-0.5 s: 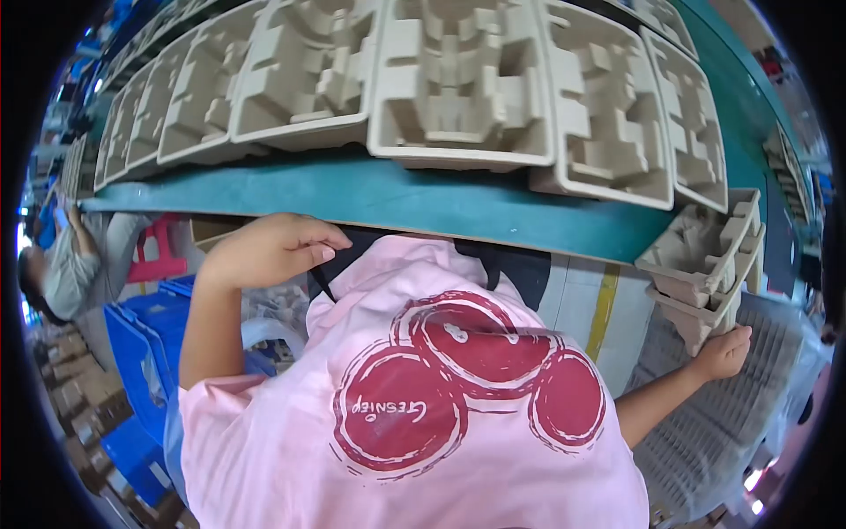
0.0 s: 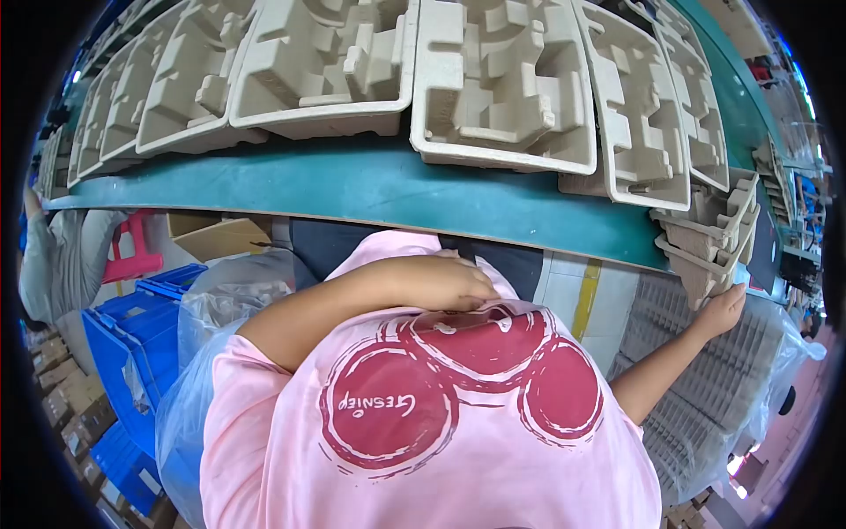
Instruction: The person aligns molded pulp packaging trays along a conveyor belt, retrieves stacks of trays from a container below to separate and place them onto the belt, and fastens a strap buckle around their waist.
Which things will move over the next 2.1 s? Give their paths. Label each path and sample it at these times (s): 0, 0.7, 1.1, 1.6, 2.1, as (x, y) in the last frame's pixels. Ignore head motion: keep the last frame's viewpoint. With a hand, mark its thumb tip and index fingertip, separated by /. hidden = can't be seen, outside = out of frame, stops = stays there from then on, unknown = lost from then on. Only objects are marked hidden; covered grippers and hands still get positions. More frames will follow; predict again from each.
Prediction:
left hand: (473, 292)/(495, 284) (282, 245)/(273, 239) (313, 277)/(315, 291) (311, 299)/(319, 302) (331, 330)/(336, 331)

